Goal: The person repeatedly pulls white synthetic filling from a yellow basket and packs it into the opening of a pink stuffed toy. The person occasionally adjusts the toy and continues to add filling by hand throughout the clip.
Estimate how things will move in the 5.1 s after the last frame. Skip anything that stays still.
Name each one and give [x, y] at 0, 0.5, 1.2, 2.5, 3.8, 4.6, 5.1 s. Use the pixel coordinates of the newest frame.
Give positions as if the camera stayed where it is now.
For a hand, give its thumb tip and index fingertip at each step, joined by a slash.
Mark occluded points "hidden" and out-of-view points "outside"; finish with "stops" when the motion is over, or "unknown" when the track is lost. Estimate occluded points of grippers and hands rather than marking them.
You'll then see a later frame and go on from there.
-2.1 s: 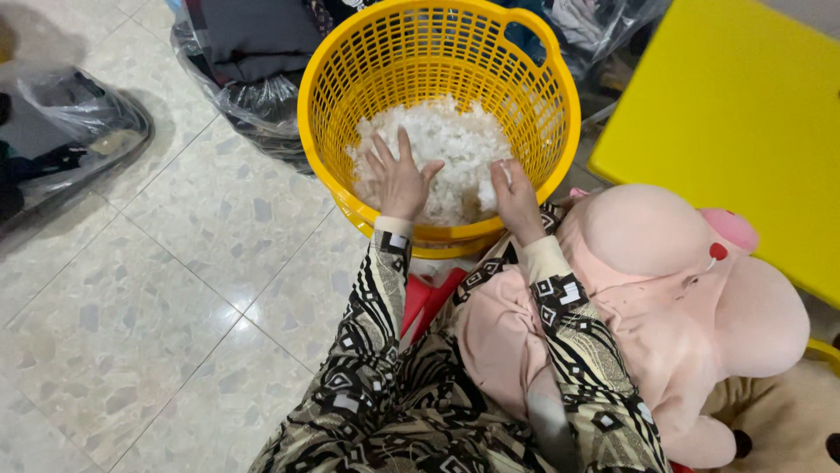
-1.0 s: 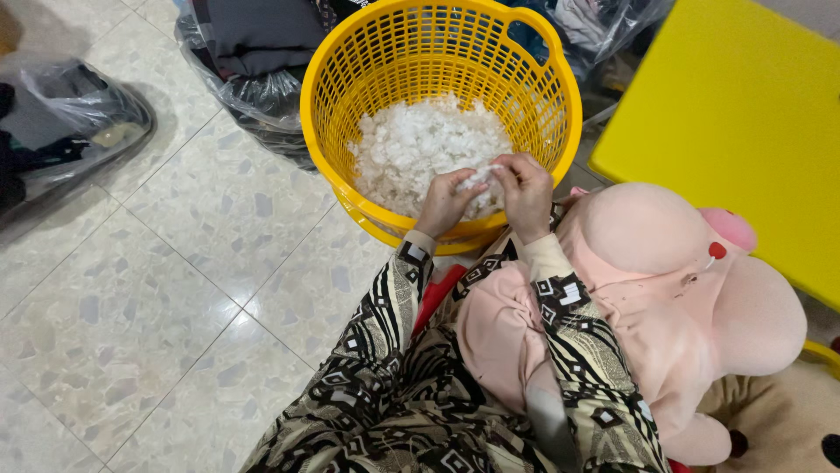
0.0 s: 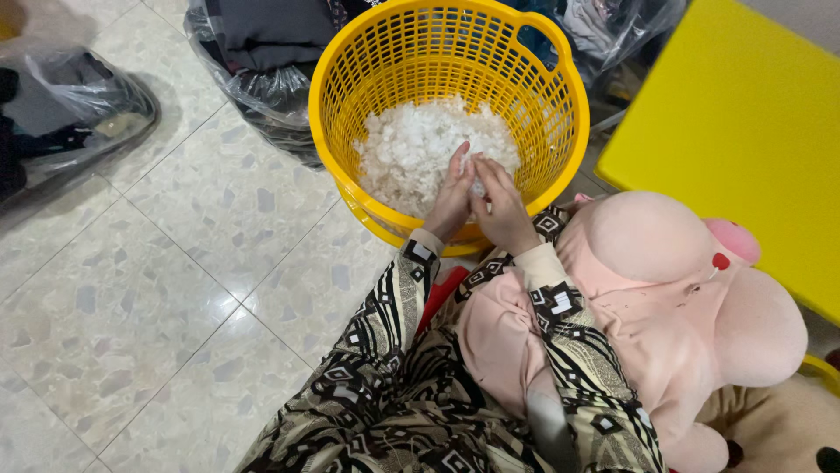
small tuft of white filling: [475, 181] [483, 176] [509, 179] [489, 184] [482, 167] [433, 169] [490, 172]
left hand: [467, 163]/[468, 145] [482, 176]/[477, 161] [428, 143]/[433, 122] [491, 186]/[494, 174] [478, 171]/[479, 165] [420, 149]/[422, 149] [483, 166]/[490, 163]
right hand: [475, 193]/[478, 158] [482, 188]/[486, 173] [501, 178]/[508, 173] [532, 167]/[531, 160] [488, 185]/[498, 159] [485, 166]/[522, 103] [493, 175]/[496, 158]

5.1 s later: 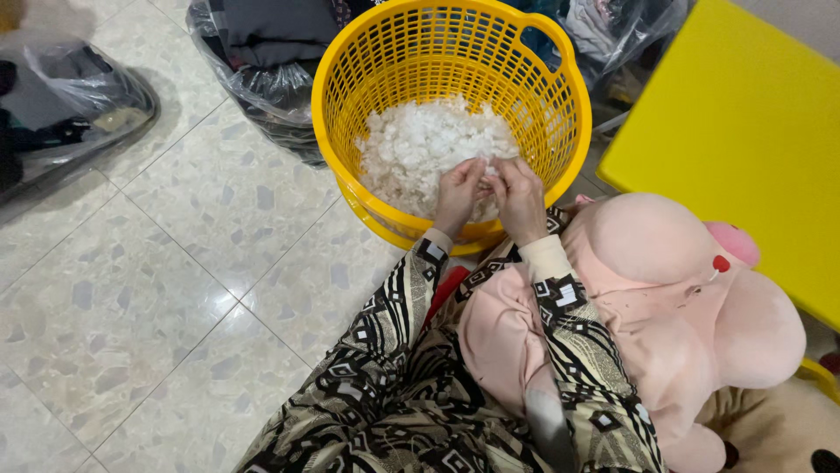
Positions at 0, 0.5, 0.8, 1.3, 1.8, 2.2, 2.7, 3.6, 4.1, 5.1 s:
pink stuffed toy: [644, 323] [644, 323] [644, 323] [644, 323] [644, 323] [644, 323] [644, 323] [678, 351] [682, 366] [663, 347]
small tuft of white filling: [487, 172] [525, 178] [520, 175] [508, 169] hidden hidden hidden hidden hidden hidden
left hand: [480, 165]/[487, 163] [440, 133]/[441, 124] [465, 172]/[439, 124] [493, 162]/[501, 153] [471, 180]/[443, 122] [457, 144]/[419, 98] [497, 174]/[470, 123] [554, 336]/[576, 297] [575, 279]/[617, 259] [563, 365]/[574, 351]
right hand: [490, 174]/[493, 158] [520, 169]/[525, 165] [512, 171]/[518, 164] [508, 173]/[505, 169] [524, 166]/[524, 160] [489, 171]/[519, 111] [529, 180]/[580, 110] [702, 357]/[706, 352] [534, 426]/[550, 370] [597, 421]/[599, 382]

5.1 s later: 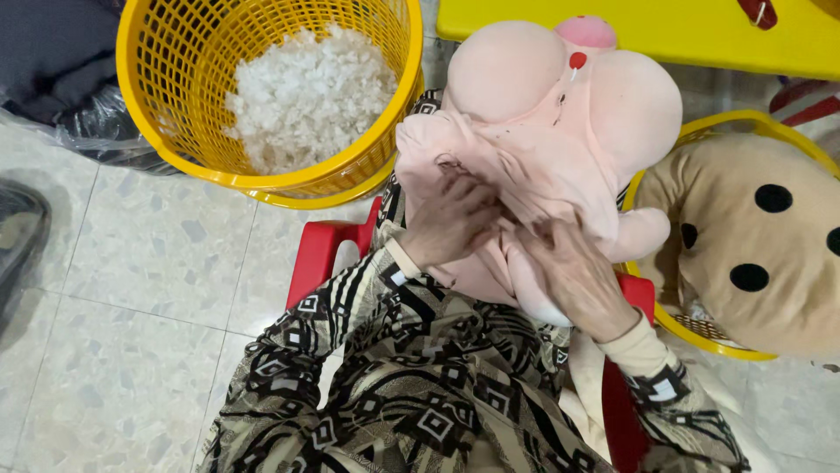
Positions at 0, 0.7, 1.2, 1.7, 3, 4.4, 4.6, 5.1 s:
pink stuffed toy: [545, 160] [533, 130] [523, 125] [541, 126] [543, 140] [548, 134] stops
large clump of white filling: hidden hidden [469, 155] [469, 155] [469, 155] [501, 200] [504, 196] [511, 195]
left hand: [492, 230]/[494, 212] [442, 146]/[447, 141] [469, 214]/[471, 203] [489, 201]/[485, 148] [458, 176]/[471, 95] [532, 238]/[517, 162] [526, 215]/[514, 173] [503, 213]/[511, 187]
right hand: [535, 260]/[523, 227] [502, 233]/[525, 189] [530, 152]/[538, 149] [551, 208]/[553, 196] [572, 238]/[603, 177] [547, 196]/[546, 195] [561, 194]/[557, 190] [570, 186]/[572, 200]

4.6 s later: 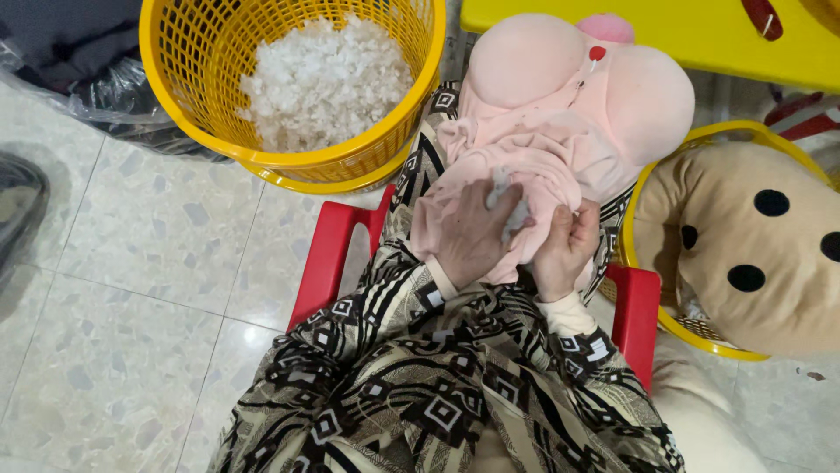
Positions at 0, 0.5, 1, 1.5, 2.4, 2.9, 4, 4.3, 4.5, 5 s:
large clump of white filling: [507, 204] [512, 204] [465, 186] [469, 204] [437, 240] [402, 105] [327, 77] [333, 82] [335, 74] [346, 74]
left hand: [529, 224]/[519, 182] [504, 221]/[514, 195] [466, 196]/[461, 167] [453, 194]/[461, 173] [397, 210]/[403, 202] [358, 102]/[365, 90] [316, 73]/[321, 64] [323, 76]/[315, 65] [325, 77]/[318, 66] [351, 86]/[338, 69]
right hand: [564, 205]/[560, 201] [573, 198]/[574, 212] [507, 250]/[526, 225] [555, 275]/[569, 268] [578, 310]/[583, 284] [427, 158]/[423, 39] [343, 63]/[319, 14] [336, 50]/[327, 33] [341, 16]/[336, 10] [341, 51]/[335, 49]

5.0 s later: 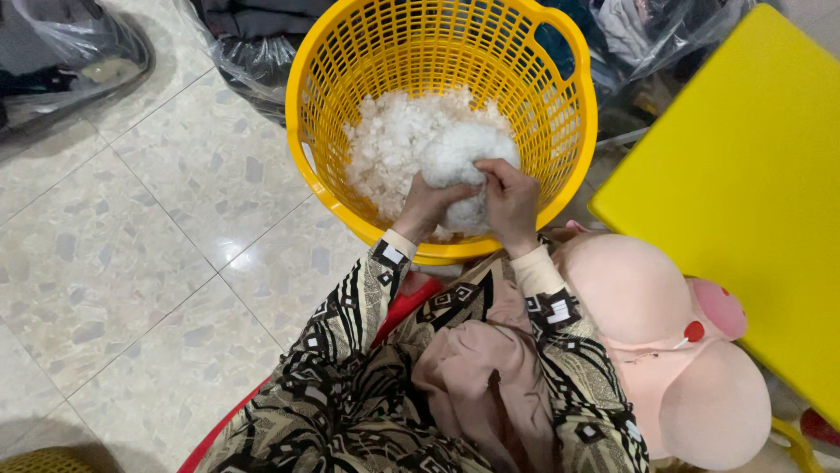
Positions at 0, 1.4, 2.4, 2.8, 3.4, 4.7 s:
large clump of white filling: [469, 168] [467, 162] [526, 172] stops
left hand: [470, 189]/[467, 164] [458, 186]/[451, 161] [496, 185]/[482, 137] [470, 137]/[466, 140] [442, 162]/[437, 121] [400, 140]/[392, 136]
right hand: [483, 168]/[479, 163] [472, 184]/[541, 120] [524, 170]/[544, 138] [523, 169]/[549, 144] [535, 168]/[555, 142] [548, 166]/[547, 150]

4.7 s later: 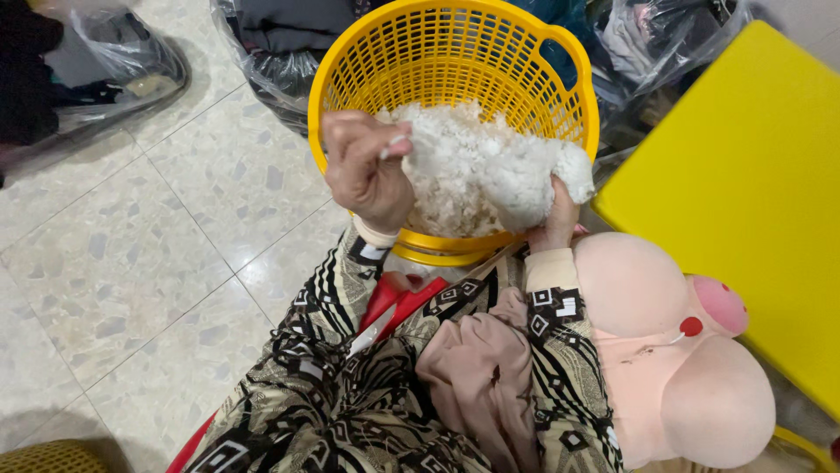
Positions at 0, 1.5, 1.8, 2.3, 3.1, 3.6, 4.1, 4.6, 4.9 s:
large clump of white filling: [533, 179] [536, 179] [530, 180] [467, 159] [433, 149] [413, 149] [436, 171] [444, 167] [446, 171]
left hand: [412, 139]/[404, 135] [429, 119]/[420, 102] [450, 169]/[414, 107] [481, 201]/[444, 135] [430, 167]/[409, 138] [426, 170]/[401, 135] [445, 191]/[442, 158] [435, 186]/[432, 152] [444, 188]/[436, 155]
right hand: [554, 175]/[553, 160] [554, 176]/[562, 158] [549, 175]/[558, 155] [510, 182]/[474, 171] [536, 198]/[539, 191] [469, 165]/[497, 110] [442, 170]/[446, 160] [548, 137]/[548, 138] [502, 153]/[522, 107]

